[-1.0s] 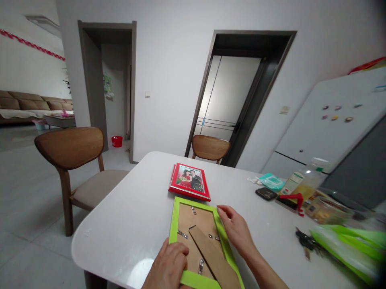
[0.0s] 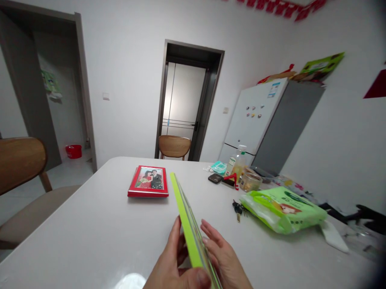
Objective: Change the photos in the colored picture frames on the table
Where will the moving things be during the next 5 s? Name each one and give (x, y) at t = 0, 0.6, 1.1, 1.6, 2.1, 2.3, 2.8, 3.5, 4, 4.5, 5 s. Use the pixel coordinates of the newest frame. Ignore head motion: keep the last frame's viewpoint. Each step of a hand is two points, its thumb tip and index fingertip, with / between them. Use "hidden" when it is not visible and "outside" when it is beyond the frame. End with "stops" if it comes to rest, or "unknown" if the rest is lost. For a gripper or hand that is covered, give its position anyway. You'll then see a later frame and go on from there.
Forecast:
green picture frame: (192, 229) (215, 223) stops
red picture frame: (149, 181) (149, 181) (150, 180) (155, 196) (142, 251) (144, 249) (140, 249) stops
photo of couple in red dress and dark suit: (149, 179) (149, 179) (151, 179) (156, 194) hidden hidden hidden hidden hidden hidden hidden
left hand: (200, 271)/(185, 218) (198, 227)/(198, 214) (157, 195)/(155, 183) (148, 206)/(147, 193) (120, 239)/(122, 214) (117, 247)/(118, 220) (117, 254)/(120, 220) (117, 251)/(119, 223) (114, 255)/(118, 223) (115, 254)/(117, 223) (118, 254)/(119, 223)

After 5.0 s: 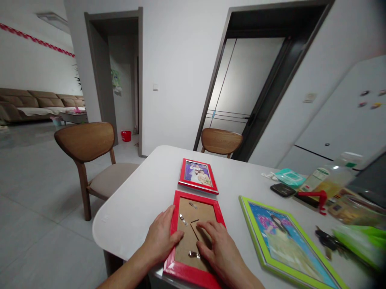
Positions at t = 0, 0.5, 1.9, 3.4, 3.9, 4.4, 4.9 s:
brown backing board with stand: (195, 231) (184, 225) (147, 218) (147, 218) (147, 218) (150, 217) (149, 228)
photo of couple in red dress and dark suit: hidden hidden (185, 222) (223, 237) (213, 235) stops
left hand: (180, 232)/(179, 205) (174, 209)/(177, 211) (158, 226)/(157, 207) (189, 256)/(191, 225) (190, 265)/(196, 242) (137, 258)/(142, 227) (133, 260)/(142, 232)
right hand: (202, 241)/(197, 227) (200, 225)/(197, 211) (232, 227)/(231, 215) (234, 228)/(225, 208) (224, 221)/(222, 218) (157, 243)/(161, 225) (158, 248)/(154, 220)

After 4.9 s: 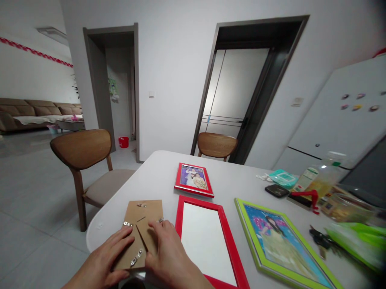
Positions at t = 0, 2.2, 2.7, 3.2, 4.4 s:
brown backing board with stand: (142, 233) (230, 239) (207, 239) (199, 234) (199, 234)
left hand: (127, 268)/(137, 238) outside/(206, 262) outside/(193, 242) (189, 283)/(187, 265) (186, 281)/(182, 265)
right hand: (152, 254)/(148, 225) (254, 263)/(245, 248) (230, 259)/(219, 245) (213, 258)/(205, 243) (218, 227)/(212, 231)

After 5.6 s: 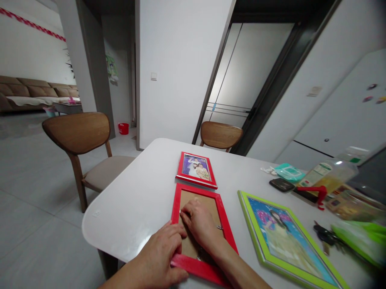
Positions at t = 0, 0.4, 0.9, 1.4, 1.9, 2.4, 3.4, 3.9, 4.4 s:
red picture frame: (201, 229) (201, 229) (201, 229) (203, 230) (224, 221) (303, 234) (290, 235) stops
red picture frame: (197, 169) (197, 169) (197, 169) (197, 169) (197, 169) (197, 169) (197, 171) (198, 225) (198, 238)
brown backing board with stand: hidden hidden hidden hidden hidden hidden hidden (204, 222) (199, 234)
photo of couple in red dress and dark suit: hidden hidden hidden hidden hidden (309, 234) (290, 234) stops
left hand: (182, 276)/(181, 259) (181, 277)/(181, 261) (179, 275)/(182, 259) (187, 275)/(193, 256) (252, 265)/(232, 235) (284, 262)/(285, 242) (196, 193)/(195, 181) (196, 215)/(183, 187) (170, 234)/(173, 203)
right hand: (183, 210)/(182, 217) (200, 202)/(196, 205) (195, 192)/(195, 195) (241, 202)/(235, 201) (239, 230)/(229, 217) (338, 243)/(324, 229) (219, 177)/(215, 181) unknown

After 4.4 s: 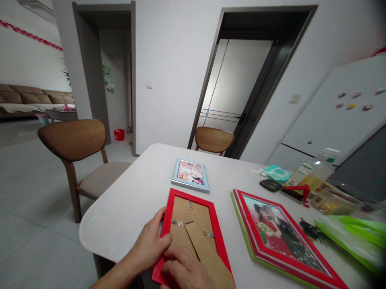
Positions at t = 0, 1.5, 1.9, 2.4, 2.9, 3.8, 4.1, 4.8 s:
red picture frame: (193, 235) (191, 236) (191, 236) (191, 236) (191, 236) (200, 234) (204, 235) (198, 233)
brown backing board with stand: (194, 232) (189, 231) (189, 231) (189, 231) (190, 221) (139, 219) stops
purple wedding photo with cream printed back: hidden hidden hidden hidden hidden (202, 232) (186, 202) (167, 221)
left hand: (167, 235)/(170, 205) (168, 232)/(170, 208) (168, 232)/(170, 208) (169, 231)/(170, 208) (175, 214)/(173, 215) (197, 265)/(199, 225) (179, 231)/(187, 206) (152, 242)/(156, 218)
right hand: (176, 275)/(169, 268) (191, 207)/(188, 203) (198, 241)/(186, 224) (196, 243)/(193, 228) (200, 227)/(196, 209) (221, 224)/(227, 206) (220, 220)/(226, 204) (200, 221)/(200, 205)

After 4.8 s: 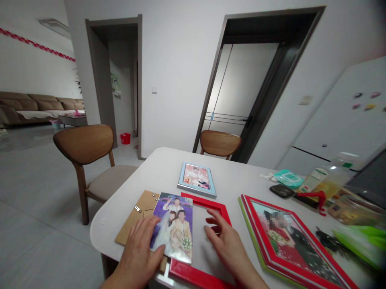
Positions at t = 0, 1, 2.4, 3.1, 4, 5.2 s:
red picture frame: (205, 239) (214, 241) (205, 235) stops
brown backing board with stand: (140, 214) (140, 214) (140, 214) (140, 214) (146, 222) (202, 233)
purple wedding photo with cream printed back: (173, 226) (225, 245) (215, 234) (207, 234) (207, 236) hidden
left hand: (159, 246)/(162, 222) (203, 278)/(199, 236) (188, 282)/(193, 243) (188, 286)/(193, 249) (131, 256)/(135, 229) (193, 288)/(190, 262)
right hand: (207, 226)/(206, 210) (240, 231)/(243, 220) (227, 218)/(229, 207) (217, 220)/(217, 209) (161, 252)/(155, 223) (216, 231)/(213, 225)

